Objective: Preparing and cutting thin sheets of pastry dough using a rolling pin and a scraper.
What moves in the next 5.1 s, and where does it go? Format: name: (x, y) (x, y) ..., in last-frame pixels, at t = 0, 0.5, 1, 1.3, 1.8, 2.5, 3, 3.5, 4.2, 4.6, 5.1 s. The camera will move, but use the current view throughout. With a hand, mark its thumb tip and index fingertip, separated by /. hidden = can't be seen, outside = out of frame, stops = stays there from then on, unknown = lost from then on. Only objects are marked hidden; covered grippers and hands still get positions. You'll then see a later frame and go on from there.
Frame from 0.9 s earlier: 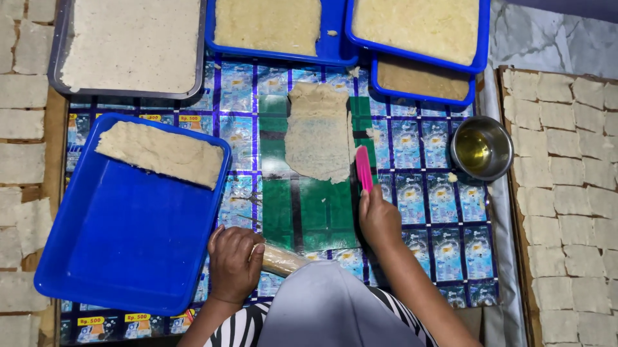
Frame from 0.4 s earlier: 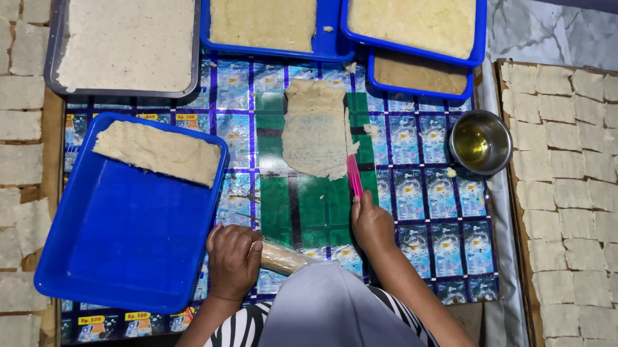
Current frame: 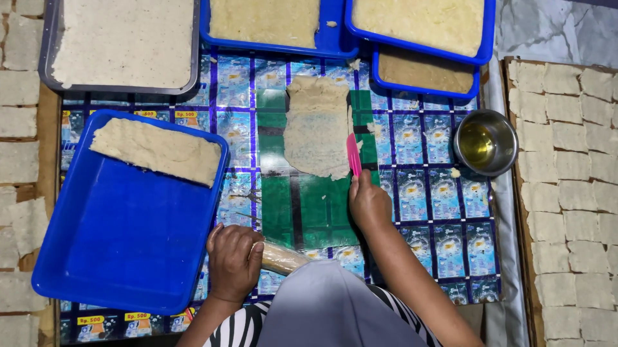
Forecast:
pink plastic scraper spatula: (355, 162) (350, 128) (374, 147) (375, 195) (363, 167) (385, 132) (370, 136) (347, 135) (320, 139) (313, 182) (309, 179)
left hand: (261, 240)/(260, 242) (261, 241)/(261, 243) (260, 243)/(258, 245) (259, 242)/(259, 243) (260, 244)/(259, 246) (261, 245)/(261, 246) (260, 245)/(260, 248) (259, 246)/(260, 246) (256, 247)/(256, 250) (257, 255)/(257, 253) (258, 256)/(258, 253)
right hand: (356, 181)/(364, 181) (350, 146)/(360, 145) (373, 154)/(369, 163) (377, 203)/(369, 214) (364, 175)/(358, 185) (401, 151)/(397, 140) (380, 140)/(385, 139) (362, 137)/(365, 138) (326, 155)/(329, 153) (314, 199)/(323, 202) (310, 197)/(320, 197)

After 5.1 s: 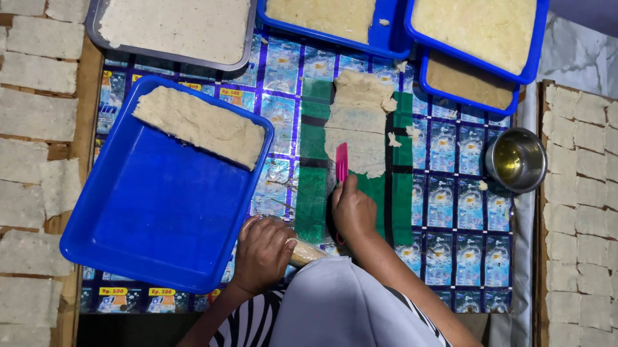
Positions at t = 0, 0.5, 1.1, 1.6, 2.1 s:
pink plastic scraper spatula: (342, 169) (343, 133) (413, 138) (412, 159) (391, 158)
right hand: (341, 187)/(350, 188) (342, 149)/(351, 152) (431, 158)/(426, 140) (420, 162)/(423, 160) (402, 161)/(402, 158)

